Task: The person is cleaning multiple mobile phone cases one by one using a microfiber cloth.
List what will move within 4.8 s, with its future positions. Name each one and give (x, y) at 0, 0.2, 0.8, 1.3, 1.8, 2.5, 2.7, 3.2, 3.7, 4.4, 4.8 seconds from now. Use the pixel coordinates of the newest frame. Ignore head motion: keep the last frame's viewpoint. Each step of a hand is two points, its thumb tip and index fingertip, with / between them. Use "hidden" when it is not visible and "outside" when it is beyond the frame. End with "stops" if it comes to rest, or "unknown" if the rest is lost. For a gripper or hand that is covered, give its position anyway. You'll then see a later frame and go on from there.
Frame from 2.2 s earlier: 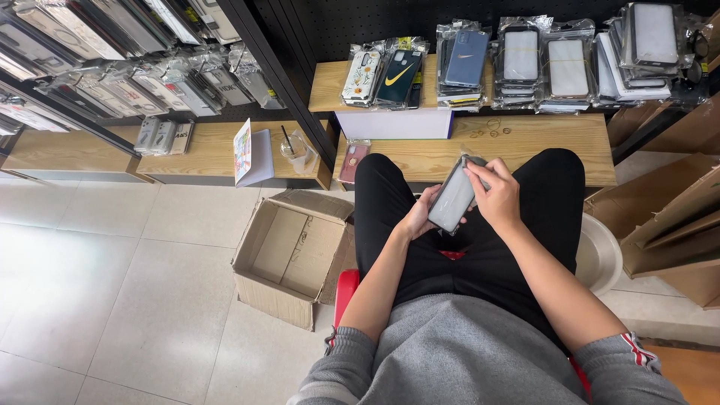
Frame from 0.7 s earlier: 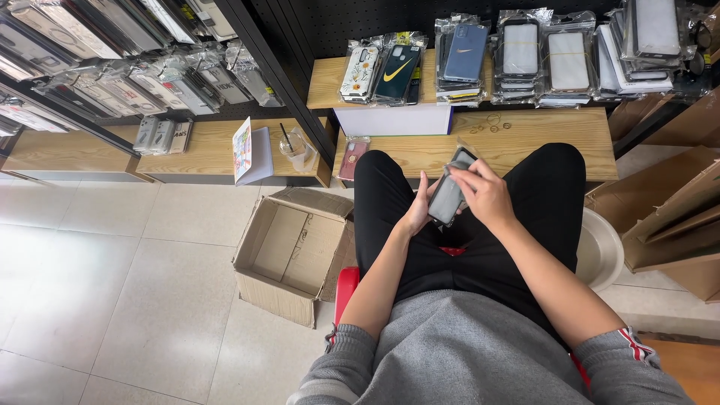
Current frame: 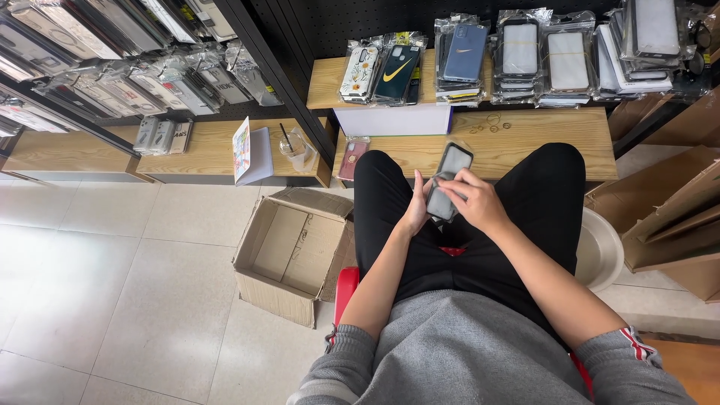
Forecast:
black phone case in clear plastic sleeve: (448, 182) (446, 180) (452, 191) (453, 191) (442, 177) (456, 192) (453, 188) (430, 171) (439, 174) (454, 191) (450, 186)
gray microfiber cloth: (443, 180) (437, 184) (459, 166) (462, 166) (442, 184) (473, 159) (476, 161) (448, 182) (460, 169) (473, 159) (446, 178)
left hand: (419, 168)/(444, 172) (416, 168)/(439, 169) (428, 166)/(453, 171) (429, 167)/(456, 170) (413, 165)/(436, 161) (445, 169)/(458, 171) (439, 165)/(454, 167) (400, 163)/(419, 159) (412, 165)/(432, 163) (425, 172)/(458, 179) (413, 170)/(447, 176)
right hand: (444, 189)/(439, 187) (441, 192)/(434, 191) (458, 175)/(455, 171) (459, 176)/(456, 171) (444, 194)/(436, 193) (469, 167)/(469, 162) (471, 166)/(470, 162) (445, 187)/(440, 184) (456, 177)/(454, 172) (468, 168)/(467, 161) (446, 188)/(440, 183)

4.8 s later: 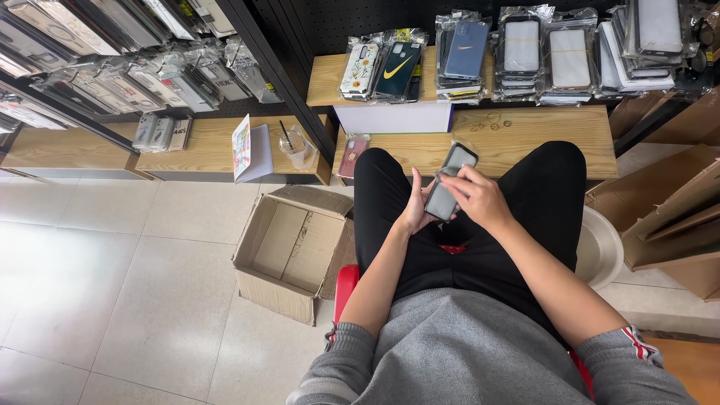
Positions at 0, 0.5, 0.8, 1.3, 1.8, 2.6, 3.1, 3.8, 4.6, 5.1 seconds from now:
black phone case in clear plastic sleeve: (450, 182) (445, 177) (450, 182) (433, 166) (413, 163) (406, 148) (339, 133) (361, 145) (364, 162) (366, 171)
gray microfiber cloth: (447, 174) (443, 177) (461, 162) (428, 197) (430, 196) (493, 174) (481, 178) (472, 176) (462, 191) (451, 201)
left hand: (413, 166)/(447, 172) (415, 166)/(443, 168) (421, 167)/(452, 170) (400, 165)/(427, 160) (404, 162)/(417, 159) (383, 146)/(410, 140) (340, 134)/(337, 136) (371, 154)/(349, 151) (371, 165)/(353, 168) (371, 172)/(354, 178)
right hand: (447, 184)/(441, 180) (444, 187)/(438, 185) (458, 172)/(456, 166) (431, 203)/(426, 203) (431, 202)/(427, 201) (509, 147)/(505, 147) (480, 155)/(481, 154) (467, 160)/(469, 159) (457, 176)/(460, 175) (448, 186)/(451, 186)

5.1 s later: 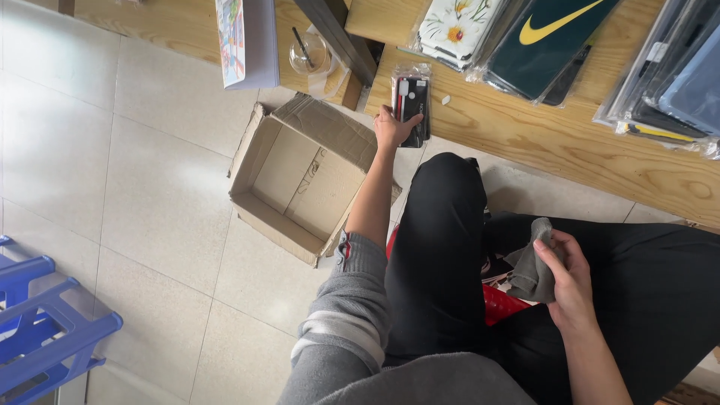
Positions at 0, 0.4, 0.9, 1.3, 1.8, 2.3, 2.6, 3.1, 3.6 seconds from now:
black phone case in clear plastic sleeve: (413, 108) (416, 110) (364, 216) (386, 218) (323, 195) (315, 155) stops
gray microfiber cloth: (532, 264) (531, 264) (523, 263) (521, 262) stops
left hand: (421, 115)/(393, 112) (430, 116)/(411, 122) (366, 235)/(357, 220) (392, 232)/(381, 224) (330, 197)/(314, 194) (321, 164)/(311, 158) (318, 155)/(304, 149) (300, 173)/(282, 200) (307, 168)/(296, 183)
right hand: (538, 243)/(541, 233) (537, 241)/(539, 233) (525, 240)/(529, 232) stops

